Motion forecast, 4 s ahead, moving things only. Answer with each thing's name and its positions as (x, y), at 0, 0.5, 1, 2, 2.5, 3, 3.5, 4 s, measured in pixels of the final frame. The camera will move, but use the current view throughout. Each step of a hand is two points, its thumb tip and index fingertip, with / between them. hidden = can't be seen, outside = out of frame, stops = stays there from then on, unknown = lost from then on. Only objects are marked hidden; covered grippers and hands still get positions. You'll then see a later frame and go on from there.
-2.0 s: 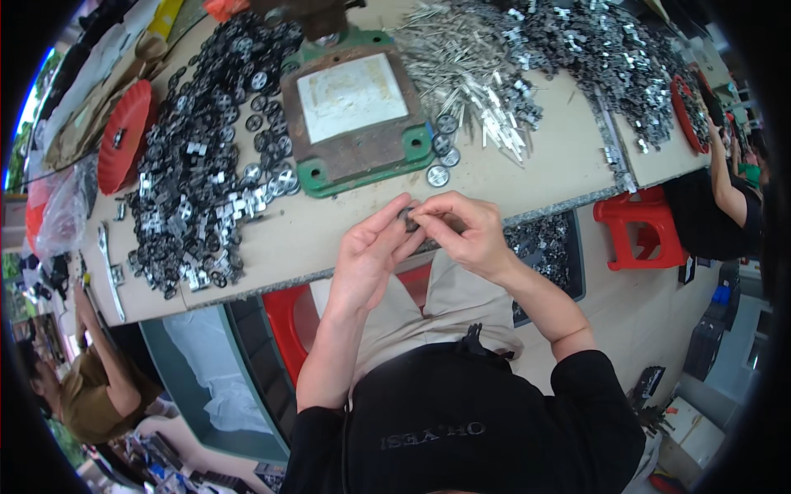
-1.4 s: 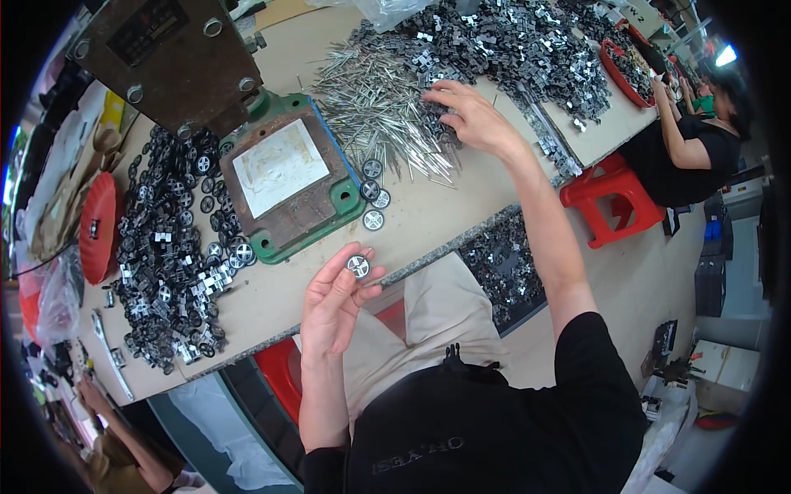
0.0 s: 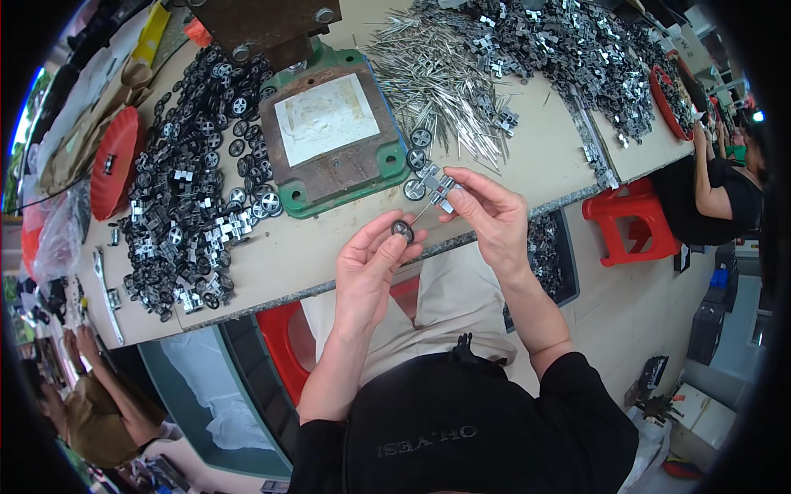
small black toy wheel: (402, 231) (398, 233) (399, 235) (405, 238) (400, 241) (381, 233) (392, 234) (390, 226)
thin metal axle: (419, 215) (416, 218) (416, 219) (422, 230) (422, 228) (406, 217) (418, 220) (418, 216)
black and silver toy chassis: (438, 188) (434, 184) (439, 191) (425, 220) (410, 227) (394, 220) (405, 221) (406, 220)
small black toy wheel: (417, 159) (417, 159) (417, 159) (417, 159) (417, 159) (423, 160) (434, 209) (432, 205)
left hand: (397, 236)/(399, 210) (402, 242)/(395, 218) (397, 240)/(394, 218) (407, 248)/(394, 217) (396, 243)/(395, 215) (374, 238)/(377, 214) (385, 238)/(388, 214) (398, 238)/(391, 211)
right hand: (452, 196)/(445, 170) (452, 192)/(442, 170) (445, 203)/(444, 177) (433, 230)/(431, 205) (431, 230)/(427, 207) (425, 179)/(420, 152) (442, 218)/(420, 194) (423, 221)/(418, 214)

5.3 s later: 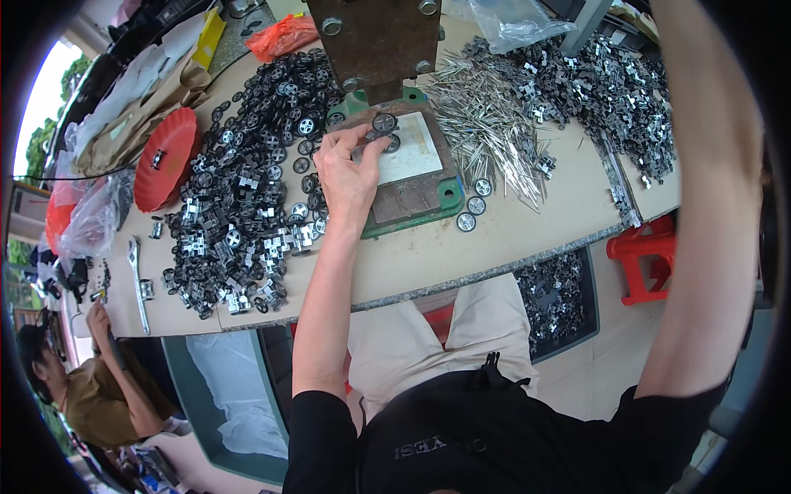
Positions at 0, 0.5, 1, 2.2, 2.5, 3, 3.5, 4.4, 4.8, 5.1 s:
small black toy wheel: hidden hidden (348, 210) (459, 254) (460, 255) (457, 251) (459, 252) (462, 255) stops
thin metal axle: hidden hidden hidden (472, 245) (465, 252) (471, 246) (476, 249) (485, 254) stops
black and silver toy chassis: hidden hidden hidden hidden hidden hidden (557, 164) (516, 245) stops
left hand: (383, 144)/(370, 133) (388, 132)/(376, 119) (340, 220)/(338, 186) (445, 254)/(458, 231) stops

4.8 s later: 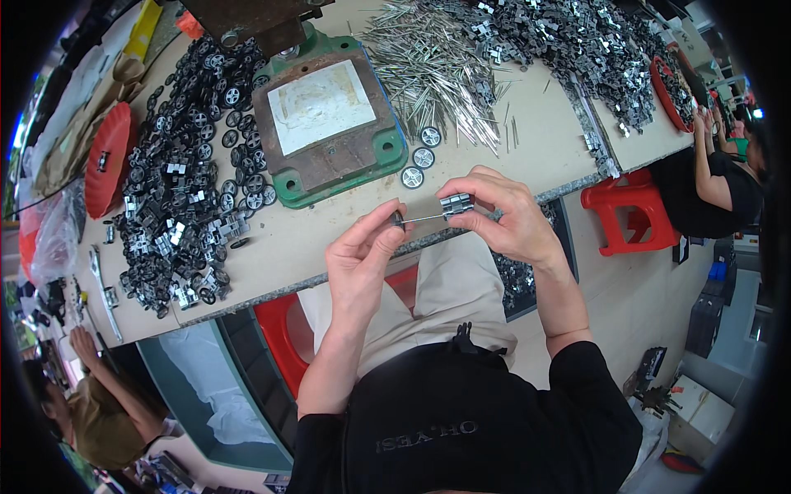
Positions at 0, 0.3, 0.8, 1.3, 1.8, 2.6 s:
small black toy wheel: (399, 221) (399, 225) (410, 226) (356, 221) (377, 224) (385, 234)
thin metal axle: (424, 219) (421, 219) (441, 217) (380, 204) (402, 205) (412, 223)
black and silver toy chassis: (457, 205) (454, 202) (425, 216) (373, 211) (390, 212) (405, 226)
small black toy wheel: (412, 177) (412, 177) (412, 177) (412, 177) (416, 185) (430, 218)
left hand: (399, 231)/(395, 202) (397, 235)/(390, 205) (409, 235)/(400, 207) (346, 228)/(351, 200) (368, 229)/(374, 203) (376, 235)/(384, 212)
right hand: (454, 223)/(446, 192) (455, 215)/(446, 189) (433, 235)/(417, 204) (424, 180)/(419, 160) (427, 196)/(420, 181) (434, 210)/(425, 190)

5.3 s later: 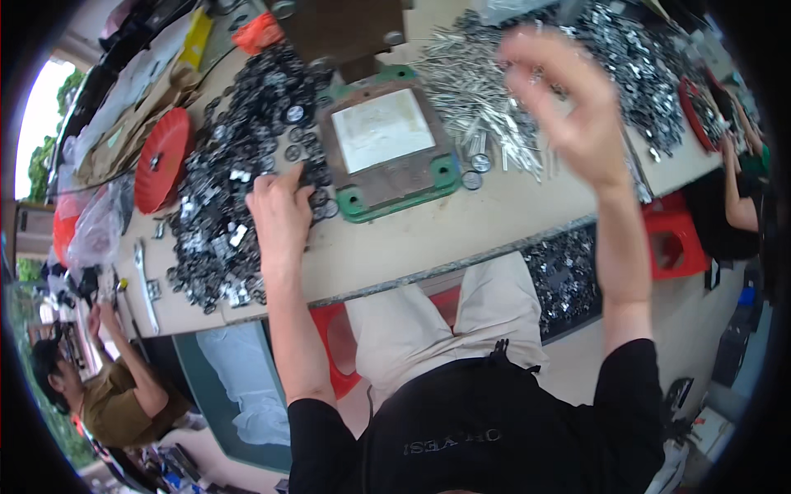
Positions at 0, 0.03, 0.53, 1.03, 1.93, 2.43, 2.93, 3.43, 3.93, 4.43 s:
small black toy wheel: hidden hidden (380, 218) (433, 228) (437, 226) (439, 227) (433, 228) (440, 229) (434, 237) (439, 240)
thin metal axle: hidden hidden hidden hidden (453, 206) (448, 219) (452, 219) (456, 219) (454, 225) (460, 228)
black and silver toy chassis: hidden hidden hidden hidden hidden hidden (539, 119) (504, 176) (483, 215) (485, 207)
left hand: (298, 188)/(291, 169) (305, 188)/(299, 169) (367, 221)/(375, 195) (417, 231)/(428, 203) (422, 227)/(435, 203) (429, 231)/(436, 207) (421, 227)/(431, 206) (428, 230)/(436, 209) (425, 240)/(431, 218) (433, 243)/(436, 220)
right hand: (524, 42)/(517, 21) (517, 105)/(513, 86) (520, 159)/(525, 161) (512, 167)/(515, 168) (460, 198)/(453, 193) (459, 223)/(459, 218) (532, 120)/(536, 106) (513, 179)/(510, 168) (495, 220)/(503, 202) (488, 218)/(480, 196)

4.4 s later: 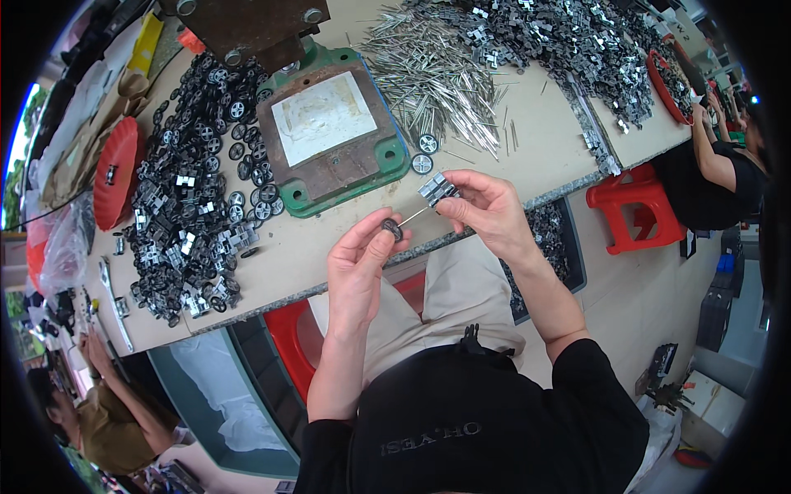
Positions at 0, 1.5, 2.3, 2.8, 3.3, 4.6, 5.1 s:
small black toy wheel: (392, 230) (386, 229) (389, 227) (383, 226) (390, 236) (310, 117) (310, 113)
black and silver toy chassis: (439, 190) (401, 218) (399, 213) (395, 216) (406, 228) (304, 109) (302, 106)
small black toy wheel: (421, 163) (421, 163) (423, 191) (420, 198) (435, 220) (303, 96) (302, 92)
left hand: (385, 233)/(387, 208) (376, 233)/(380, 206) (385, 232)/(383, 207) (384, 235)/(377, 210) (392, 243)/(389, 221) (304, 116)/(293, 105) (297, 116)/(286, 105)
right hand: (443, 202)/(433, 180) (442, 170)/(436, 145) (430, 203)/(420, 184) (434, 208)/(428, 181) (430, 213)/(418, 204) outside unknown

